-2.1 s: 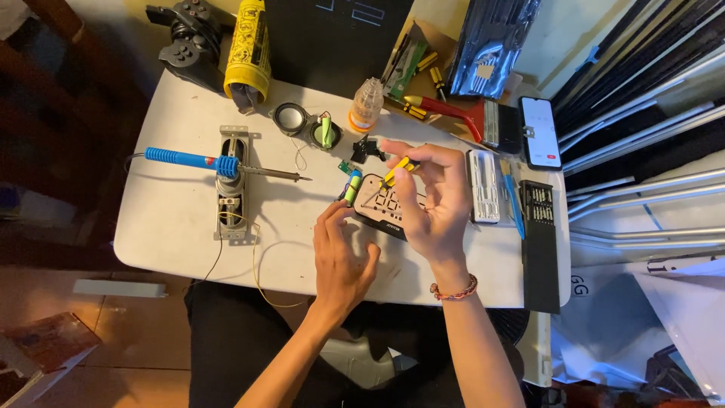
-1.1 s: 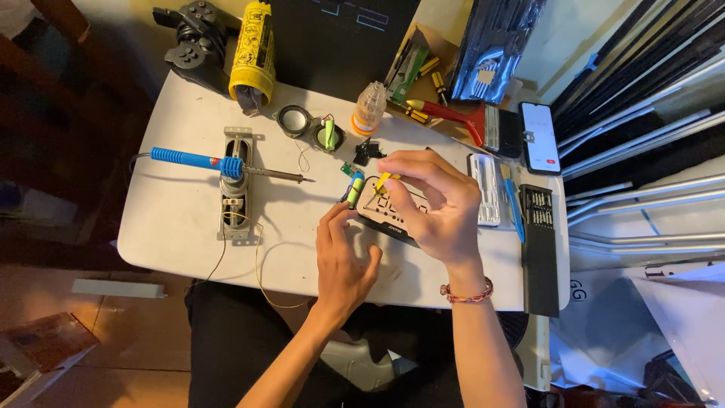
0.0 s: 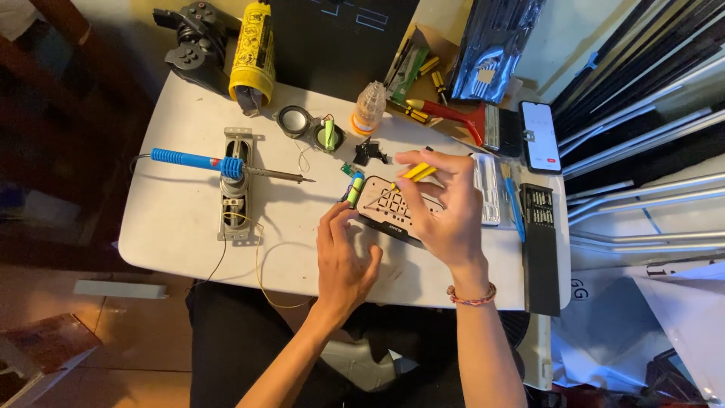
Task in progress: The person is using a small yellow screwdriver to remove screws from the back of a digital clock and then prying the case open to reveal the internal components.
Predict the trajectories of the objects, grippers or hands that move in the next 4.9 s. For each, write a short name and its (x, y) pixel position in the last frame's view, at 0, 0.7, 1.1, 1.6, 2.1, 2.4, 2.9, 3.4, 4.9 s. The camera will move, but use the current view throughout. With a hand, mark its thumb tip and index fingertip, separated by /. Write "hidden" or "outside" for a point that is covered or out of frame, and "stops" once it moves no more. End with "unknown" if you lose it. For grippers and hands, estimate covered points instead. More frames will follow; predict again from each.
small yellow and black screwdriver: (406, 179) (492, 192) (499, 193) (497, 191) (484, 190) (483, 192) (490, 184) stops
left hand: (371, 246)/(357, 214) (372, 244)/(380, 218) stops
right hand: (398, 181)/(424, 155) (486, 187)/(523, 171) (491, 188)/(531, 172) (489, 188)/(531, 171) (479, 184)/(514, 164) (484, 184)/(499, 166) (490, 178)/(504, 151) (480, 180)/(504, 152) (486, 178)/(506, 156)

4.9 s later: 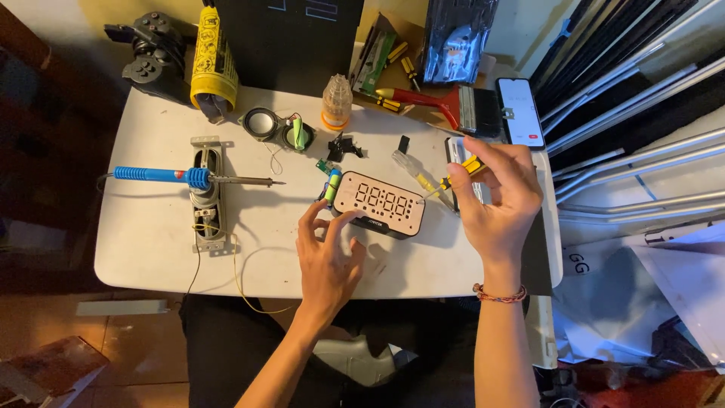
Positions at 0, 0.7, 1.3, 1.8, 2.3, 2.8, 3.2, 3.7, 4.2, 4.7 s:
right hand: (451, 163)/(469, 139) (448, 163)/(474, 143) (458, 165)/(469, 144) (455, 164)/(468, 146) (464, 164)/(486, 149) (458, 167)/(474, 155) (451, 162)/(474, 150) (457, 164)/(473, 152) (467, 163)/(468, 148) (453, 166)/(478, 157)

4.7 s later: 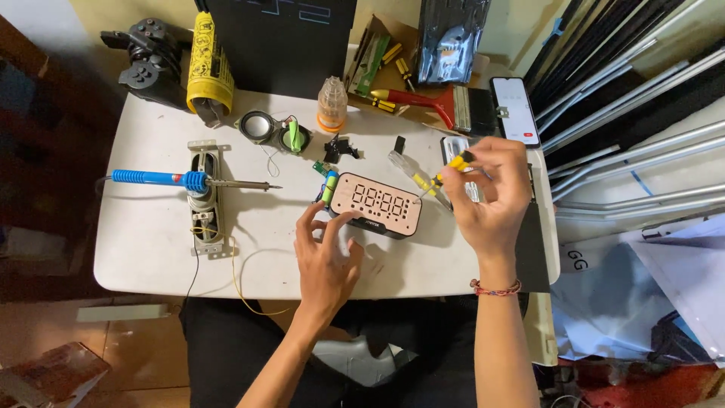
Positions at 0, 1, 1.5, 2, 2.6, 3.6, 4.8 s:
small yellow and black screwdriver: (450, 170) (453, 168) (469, 165) (419, 184) (422, 194) (419, 202) (419, 202)
right hand: (446, 164)/(471, 155) (450, 163)/(470, 139) (481, 164)/(503, 157) (431, 198)/(425, 197) (418, 207)/(420, 205) (455, 202)/(459, 199) (397, 234)/(424, 195)

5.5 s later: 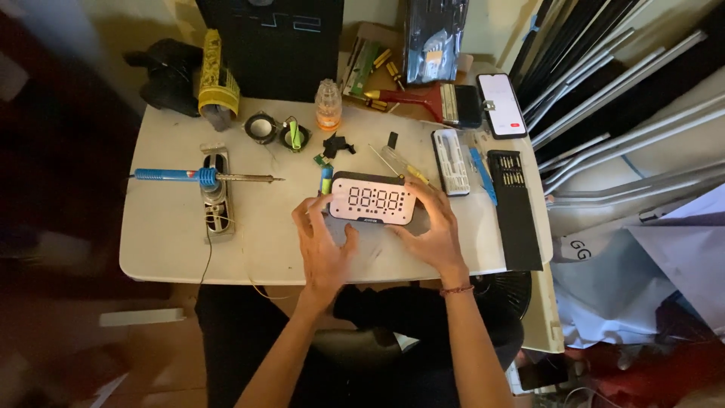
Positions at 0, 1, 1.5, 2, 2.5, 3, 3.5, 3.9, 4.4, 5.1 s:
black digital clock with attached batteries: (372, 199) (373, 199) (370, 202) (372, 206) (377, 206) (383, 203) (359, 196) (365, 194) (370, 199) (349, 198)
left hand: (345, 229)/(332, 195) (349, 225)/(327, 188) (348, 222)/(329, 194) (348, 224)/(333, 194) (360, 229)/(325, 184) (368, 215)/(326, 171) (377, 200)/(347, 157) (371, 226)/(378, 171) (370, 231)/(389, 182) (366, 209)/(348, 156)
right hand: (385, 226)/(405, 185) (389, 223)/(408, 180) (383, 224)/(398, 187) (386, 232)/(401, 182) (393, 232)/(401, 194) (393, 228)/(415, 192) (356, 236)/(380, 188) (416, 188)/(376, 179) (413, 189)/(378, 176) (419, 191)/(387, 173)

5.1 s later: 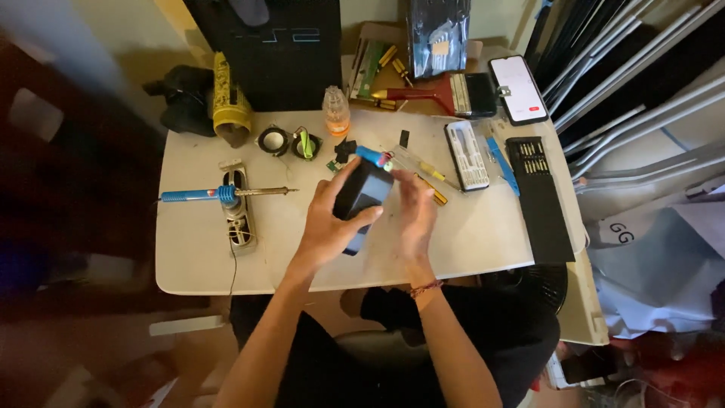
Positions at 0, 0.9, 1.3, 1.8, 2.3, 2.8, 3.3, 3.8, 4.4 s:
black digital clock with attached batteries: (360, 204) (372, 210) (383, 216) (381, 223) (383, 235) (383, 235) hidden hidden hidden
left hand: (379, 213)/(357, 161) (382, 238)/(379, 184) (381, 245)/(394, 202) (385, 242)/(390, 213) (264, 262)/(267, 257) (80, 287)/(85, 280) outside outside outside
right hand: (433, 189)/(399, 173) (386, 225)/(390, 218) (457, 206)/(458, 205) (458, 206)/(457, 206) (294, 260)/(292, 259) (129, 279)/(119, 283) outside outside outside

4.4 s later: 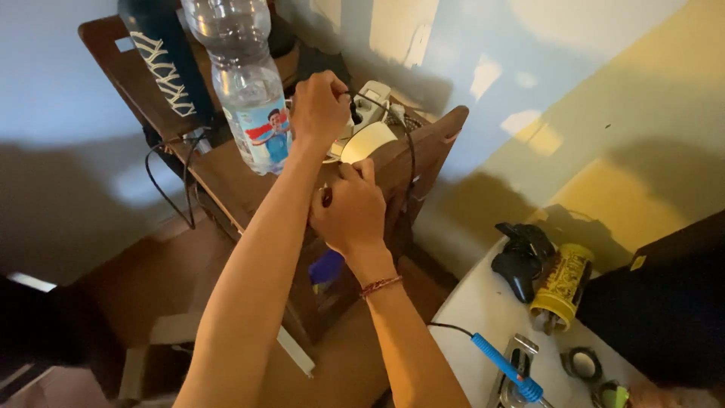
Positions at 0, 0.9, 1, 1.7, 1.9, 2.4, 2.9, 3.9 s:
black power plug with cord: (346, 100) (352, 107) (354, 107) (347, 113) (348, 112) (358, 128) (358, 128) hidden
left hand: (338, 95)/(345, 96) (364, 112)/(358, 104) (364, 114)/(355, 105) (356, 119)/(360, 106) (356, 120)/(360, 106) (364, 151)/(360, 112) (517, 394)/(523, 380) outside
right hand: (325, 186)/(324, 189) (325, 196)/(327, 197) (326, 196)/(328, 195) (323, 199)/(328, 200) (322, 199)/(327, 201) (326, 227)/(331, 212) outside/(509, 385) outside

